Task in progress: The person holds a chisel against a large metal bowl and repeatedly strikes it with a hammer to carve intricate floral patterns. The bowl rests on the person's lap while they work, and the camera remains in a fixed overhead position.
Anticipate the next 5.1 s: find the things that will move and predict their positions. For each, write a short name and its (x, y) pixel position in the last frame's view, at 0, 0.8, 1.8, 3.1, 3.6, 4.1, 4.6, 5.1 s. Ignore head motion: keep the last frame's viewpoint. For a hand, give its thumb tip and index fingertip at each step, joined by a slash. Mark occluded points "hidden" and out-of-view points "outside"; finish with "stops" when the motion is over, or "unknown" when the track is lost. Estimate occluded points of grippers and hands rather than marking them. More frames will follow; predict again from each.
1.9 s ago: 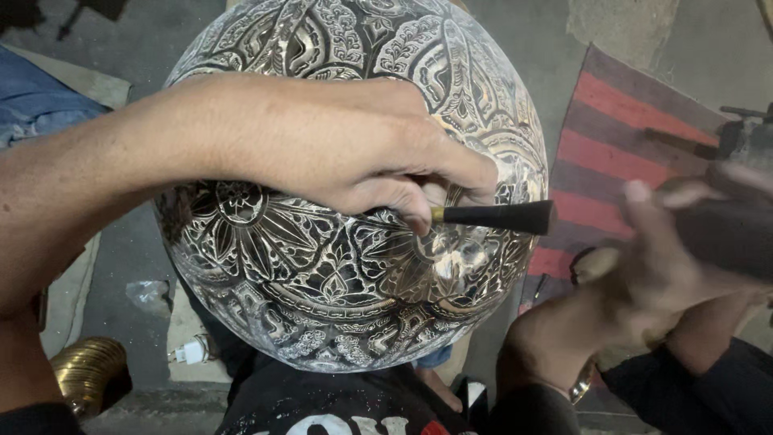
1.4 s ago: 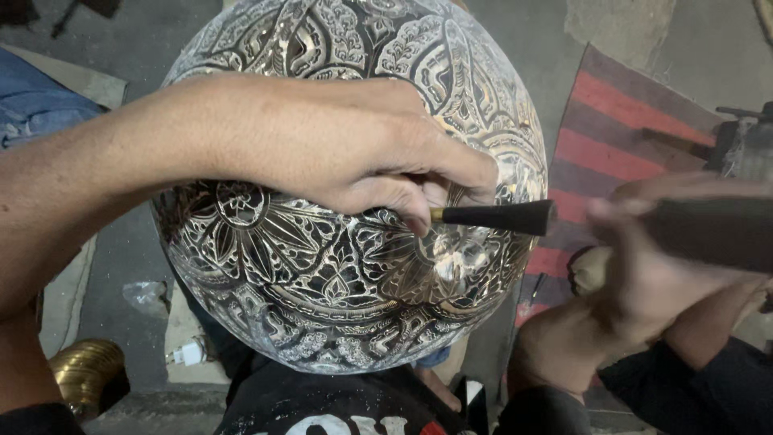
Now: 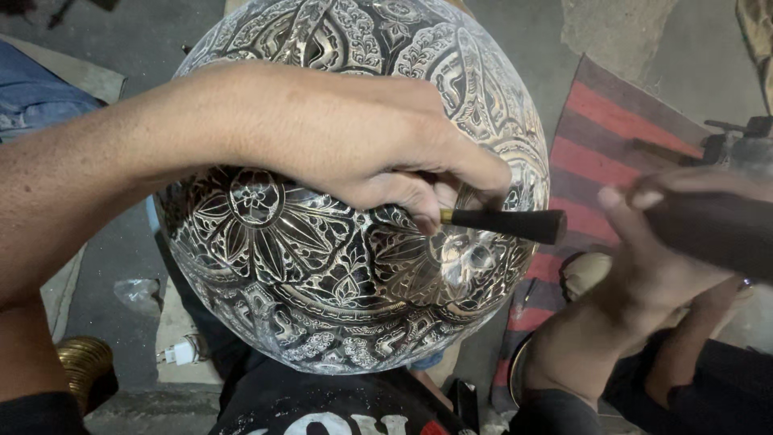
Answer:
wooden mallet stick: (715, 232) (710, 240) (652, 230) (708, 255) (687, 271) (614, 238) (696, 267) (554, 212)
left hand: (441, 233)/(480, 210) (442, 226)/(463, 213) (443, 219)/(472, 218) (436, 220)/(474, 216) (439, 217)/(465, 217) (440, 211)/(463, 214) (441, 215)/(455, 212) (426, 217)/(457, 203)
right hand: (602, 189)/(662, 180) (596, 199)/(662, 183) (593, 193)/(649, 190) (623, 210)/(670, 204) (607, 208)/(652, 215) (588, 203)/(655, 211) (594, 225)/(607, 215) (567, 256)/(594, 206)

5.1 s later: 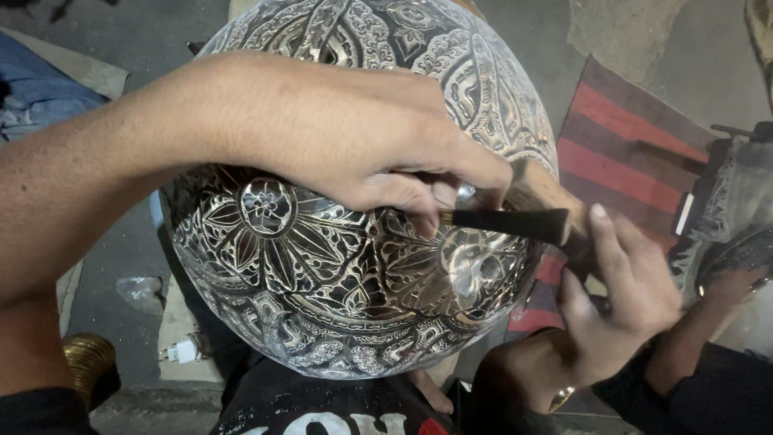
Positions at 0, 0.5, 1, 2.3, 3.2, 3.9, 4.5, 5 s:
black-handled chisel: (505, 222) (502, 223) (502, 224) (501, 146) (494, 162) (502, 173) (498, 180) (497, 182)
wooden mallet stick: (562, 217) (696, 273) (695, 272) (550, 249) (616, 119) (697, 170) (703, 180) (698, 182)
large engraved metal bowl: (359, 184) (357, 187) (359, 189) (382, 193) (379, 189) (390, 189) (387, 189) (383, 187)
left hand: (436, 223)/(467, 209) (443, 222)/(472, 215) (442, 234)/(472, 216) (457, 202)/(496, 126) (450, 221)/(470, 169) (461, 220)/(494, 169) (452, 211)/(493, 164) (438, 202)/(489, 161)
right hand: (573, 262)/(603, 213) (630, 242)/(723, 221) (650, 236)/(757, 229) (476, 273)/(506, 247) (637, 161)/(762, 113) (637, 163)/(724, 125) (646, 161)/(706, 126) (658, 159)/(698, 124)

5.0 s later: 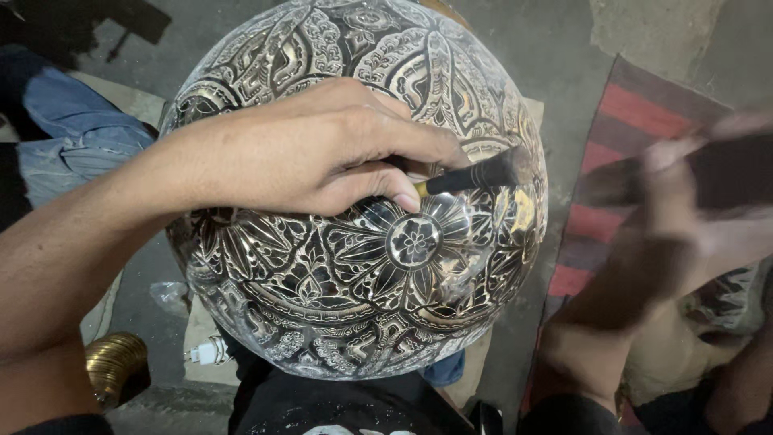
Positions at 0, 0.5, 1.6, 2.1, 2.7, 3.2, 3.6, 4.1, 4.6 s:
black-handled chisel: (467, 178) (467, 181) (419, 110) (417, 115) (421, 109) (422, 101) (421, 105) (416, 99) (420, 104)
wooden mallet stick: (700, 172) (697, 185) (529, 120) (674, 45) (648, 36) (644, 23) (634, 25) (624, 9) (531, 7)
left hand: (409, 199)/(459, 157) (408, 205)/(460, 165) (409, 171)/(397, 116) (410, 171)/(400, 118) (409, 167)/(402, 115) (409, 160)/(407, 103) (411, 166)/(399, 114) (409, 157)/(398, 105) (411, 167)/(398, 112)
right hand: (655, 150)/(693, 109) (637, 169)/(665, 133) (590, 161)/(586, 108) (627, 95)/(639, 58) (621, 88)/(633, 49) (620, 79)/(636, 37) (617, 82)/(635, 39) (596, 69)/(617, 21) (591, 71)/(613, 22)

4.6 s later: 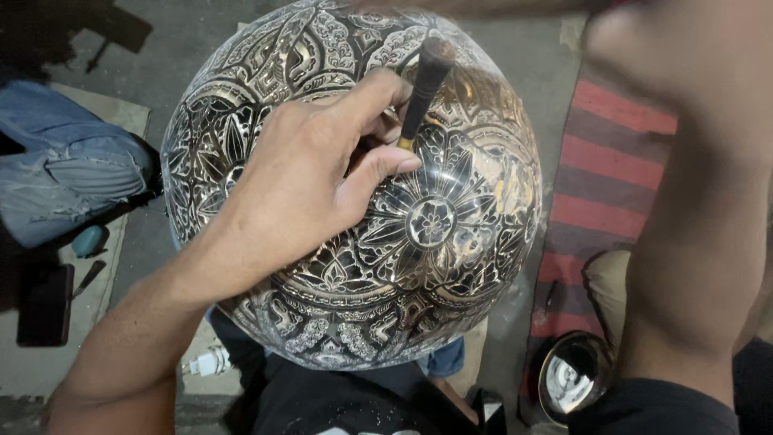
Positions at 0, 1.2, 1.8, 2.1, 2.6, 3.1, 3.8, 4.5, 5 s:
black-handled chisel: (422, 97) (423, 119) (417, 116) (402, 109) (400, 116) (407, 125) (419, 126) (421, 133) (428, 131)
wooden mallet stick: (513, 6) (483, 17) (476, 32) outside outside (407, 45) outside outside (651, 8)
left hand: (415, 156)/(401, 104) (407, 162)/(400, 120) (400, 161)/(401, 112) (399, 159)/(386, 113) (393, 160)/(385, 116) (391, 161)/(388, 116) (390, 166)/(400, 113) (393, 166)/(411, 112) (397, 167)/(412, 120)
right hand: (571, 63)/(588, 17) (555, 69)/(592, 17) (578, 64)/(591, 26) (604, 48)/(611, 2) outside (557, 41)/outside (585, 45)/(614, 6) (582, 49)/(610, 5) (572, 86)/(587, 40)

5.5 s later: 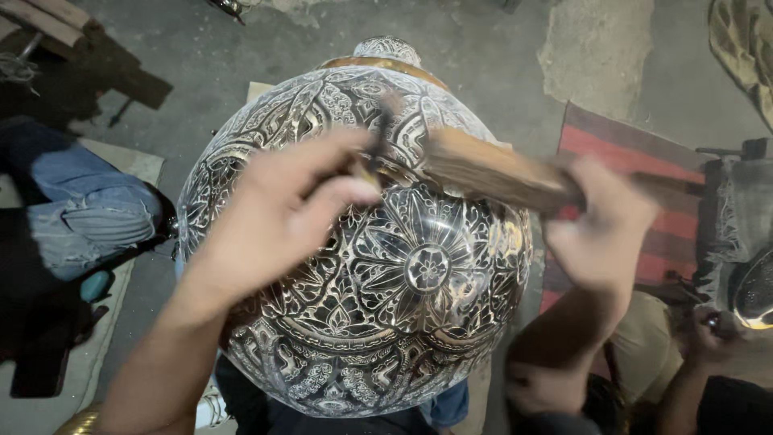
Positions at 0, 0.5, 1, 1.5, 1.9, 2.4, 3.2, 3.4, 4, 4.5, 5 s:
black-handled chisel: (379, 139) (442, 184) (443, 188) (440, 194) (447, 182) (449, 195) (451, 198) (451, 198) (448, 197) (451, 196) (469, 192)
wooden mallet stick: (507, 175) (643, 288) (662, 199) (645, 199) (553, 199) (576, 194) (582, 200) (654, 205) (616, 192) (653, 206) (524, 224)
left hand: (373, 187)/(381, 143) (398, 220)/(435, 175) (402, 227)/(432, 187) (400, 229)/(433, 192) (409, 227)/(436, 185) (403, 225)/(437, 195) (408, 219)/(444, 200) (407, 221)/(443, 202) (405, 220)/(434, 201) (405, 224)/(435, 202) (424, 234)/(454, 199)
right hand: (551, 215)/(561, 176) (646, 277)/(738, 260) (585, 226)/(682, 185) (587, 207)/(637, 164) (571, 236)/(575, 187) (602, 215)/(629, 195) (593, 192)/(627, 169) (593, 198)/(632, 175) (603, 194)/(632, 164) (592, 206)/(609, 175) (560, 247)/(559, 217)

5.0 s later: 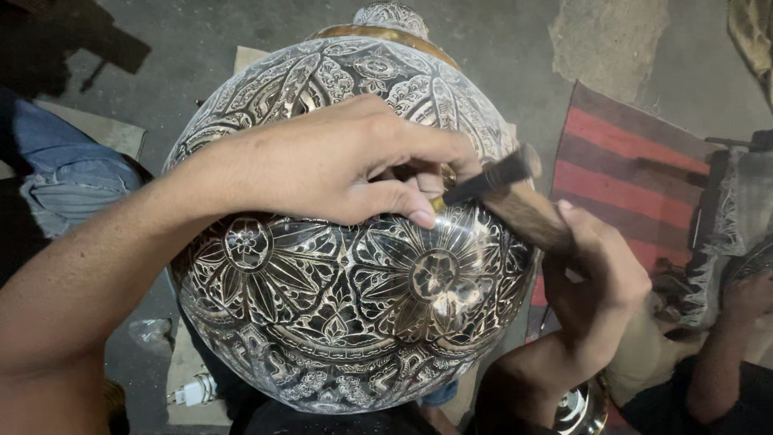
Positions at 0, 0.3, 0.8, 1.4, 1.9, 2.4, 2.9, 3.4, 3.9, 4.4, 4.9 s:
black-handled chisel: (481, 184) (478, 187) (478, 191) (479, 196) (480, 199) (479, 196) (478, 200) (482, 204) (469, 165) (472, 172) (447, 89)
wooden mallet stick: (531, 215) (598, 197) (711, 212) (687, 211) (670, 221) (610, 199) (660, 219) (688, 231) (630, 159) (637, 171) (639, 210)
left hand: (429, 229)/(463, 190) (429, 227)/(452, 195) (428, 230)/(453, 192) (430, 226)/(471, 197) (430, 223)/(471, 201) (429, 221)/(474, 198) (428, 223)/(474, 198) (423, 218)/(471, 188) (419, 221)/(452, 175) (421, 213)/(460, 176) (420, 170)/(456, 129)
right hand: (567, 240)/(571, 210) (604, 211)/(610, 188) (628, 202)/(649, 174) (619, 208)/(649, 178) (619, 201)/(656, 174) (594, 213)/(687, 184) (602, 215)/(672, 190) (600, 218)/(653, 191) (585, 216)/(644, 155) (610, 187)/(688, 140) (576, 225)/(612, 216)

